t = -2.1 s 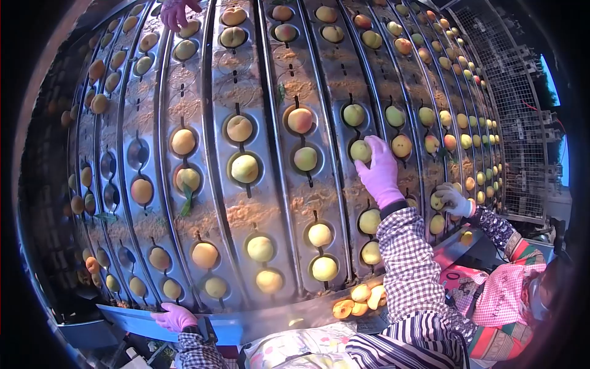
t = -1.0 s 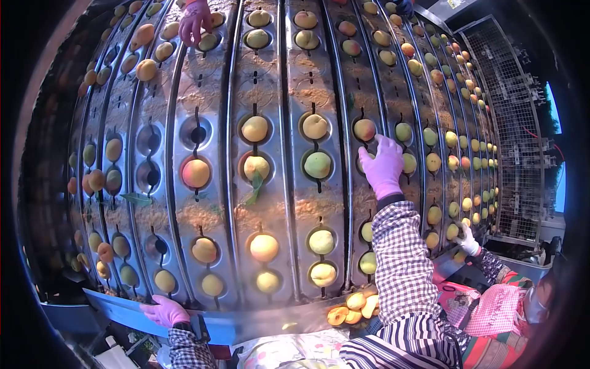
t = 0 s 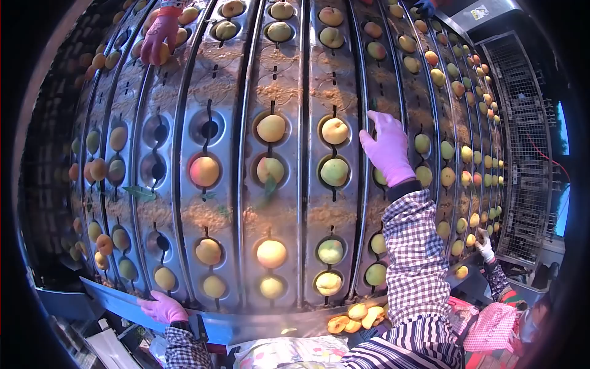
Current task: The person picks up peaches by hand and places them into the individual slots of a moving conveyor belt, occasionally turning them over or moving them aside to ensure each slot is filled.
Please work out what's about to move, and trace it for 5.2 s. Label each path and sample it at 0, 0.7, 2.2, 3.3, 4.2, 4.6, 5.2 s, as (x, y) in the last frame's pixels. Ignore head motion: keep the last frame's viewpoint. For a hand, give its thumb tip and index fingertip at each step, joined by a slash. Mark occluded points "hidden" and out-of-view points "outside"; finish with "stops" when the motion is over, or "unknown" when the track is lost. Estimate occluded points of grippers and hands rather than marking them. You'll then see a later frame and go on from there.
right hand: (364, 134)/(370, 114) (333, 187)/(330, 159) (273, 177)/(288, 152) (270, 141)/(274, 113) (267, 138)/(269, 110) (197, 192)/(190, 167) (198, 185)/(200, 161)

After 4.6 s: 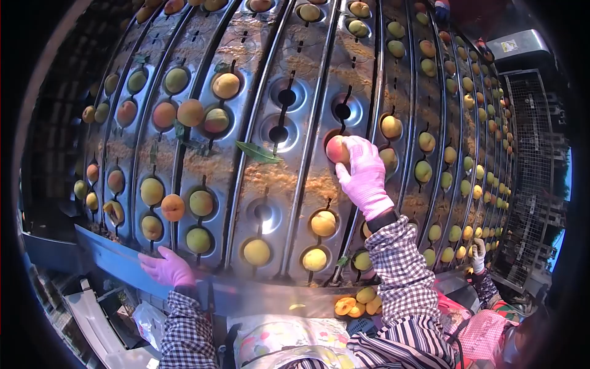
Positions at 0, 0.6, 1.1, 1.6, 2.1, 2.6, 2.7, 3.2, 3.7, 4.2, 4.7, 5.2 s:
yellow-orange peach: (191, 113) (191, 113) (191, 113) (212, 112) (297, 136) (276, 131) (272, 132) (273, 129) stops
left hand: (158, 248)/(138, 256) (135, 239)/(118, 247) (135, 240)/(116, 247) (135, 240)/(116, 246) (135, 239)/(117, 246) (136, 238)/(118, 245) (135, 238)/(117, 245) (118, 231)/(102, 237) (106, 226)/(93, 231) stops
right hand: (341, 165)/(346, 141) (333, 158)/(348, 138) (214, 134)/(214, 101) (204, 121)/(213, 99) (293, 148)/(304, 118) (271, 142)/(282, 112) (255, 138)/(266, 110) (204, 125)/(215, 113) (214, 99)/(223, 80) (213, 91)/(230, 74) (269, 139)/(283, 115) (211, 131)/(212, 110)

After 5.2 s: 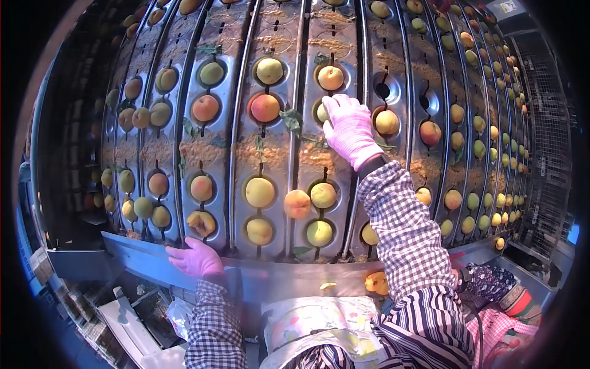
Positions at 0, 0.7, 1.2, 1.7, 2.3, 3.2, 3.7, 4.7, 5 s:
orange peach: (297, 204) (347, 144) (388, 87) stops
left hand: (185, 239)/(166, 250) (182, 238)/(162, 248) (159, 233)/(142, 243) (150, 230)/(135, 239) unknown
right hand: (328, 124)/(326, 102) (339, 158)/(356, 125) (380, 87)/(399, 84) (310, 117)/(322, 99) (251, 209)/(247, 175) (258, 250)/(256, 221) (258, 249)/(265, 224) (247, 241)/(267, 220) (293, 146)/(315, 132)

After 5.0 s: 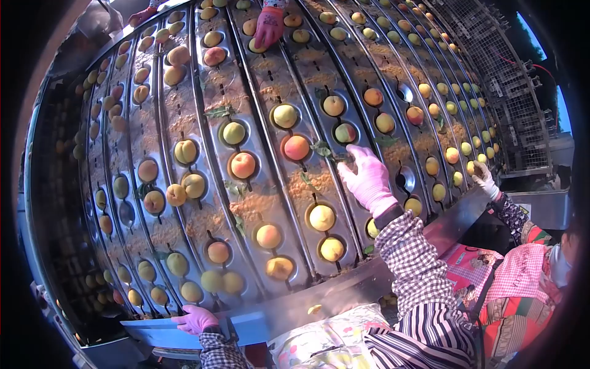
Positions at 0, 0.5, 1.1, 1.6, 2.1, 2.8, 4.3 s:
left hand: (181, 307)/(171, 320) (182, 308)/(171, 320) (183, 308)/(172, 320) (183, 308)/(172, 320) (175, 308)/(165, 320) (156, 310)/(147, 320) (151, 309)/(143, 320)
right hand: (341, 165)/(351, 149) (293, 120)/(291, 101) (289, 116)/(301, 114) (299, 158)/(294, 135) (297, 159)/(287, 136) (223, 153)/(232, 135) (228, 142)/(230, 125)

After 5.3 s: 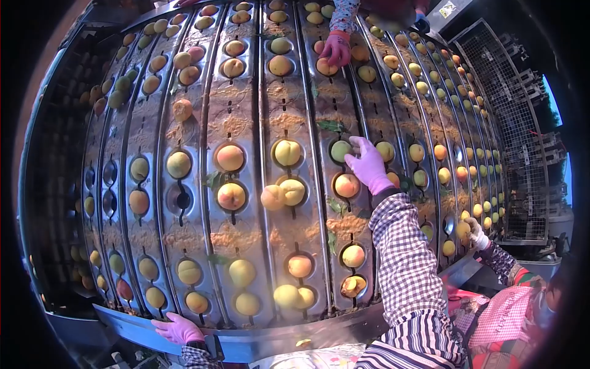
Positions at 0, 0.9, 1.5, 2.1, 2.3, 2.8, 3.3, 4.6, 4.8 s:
pale orange peach: (273, 197) (273, 197) (273, 197) (175, 202) (176, 202) stops
left hand: (166, 315)/(151, 322) (146, 310)/(133, 317) (146, 309)/(133, 316) (147, 309)/(133, 316) (147, 309)/(134, 316) (145, 307)/(131, 314) (125, 302)/(114, 308) (118, 299)/(109, 306) (118, 299)/(108, 306)
right hand: (344, 156)/(349, 139) (339, 159)/(349, 147) (270, 173)/(277, 145) (169, 213)/(174, 197) (171, 212)/(177, 198) (273, 225)/(281, 201) (292, 202)/(287, 179) (215, 205)/(225, 189) (215, 180)/(230, 161)

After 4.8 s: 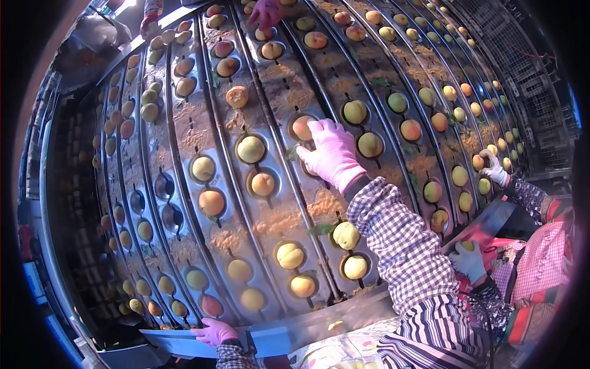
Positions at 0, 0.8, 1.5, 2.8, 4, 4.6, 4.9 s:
left hand: (201, 320)/(191, 331) (202, 321)/(191, 331) (187, 321)/(177, 330) (176, 320)/(167, 329) (175, 319)/(166, 328) (160, 318)/(153, 328) (155, 318)/(148, 327)
right hand: (302, 149)/(312, 127) (306, 126)/(313, 118) (250, 162)/(244, 139) (197, 194)/(197, 171) (211, 215)/(209, 196) (209, 214)/(211, 192) (224, 230)/(229, 210)

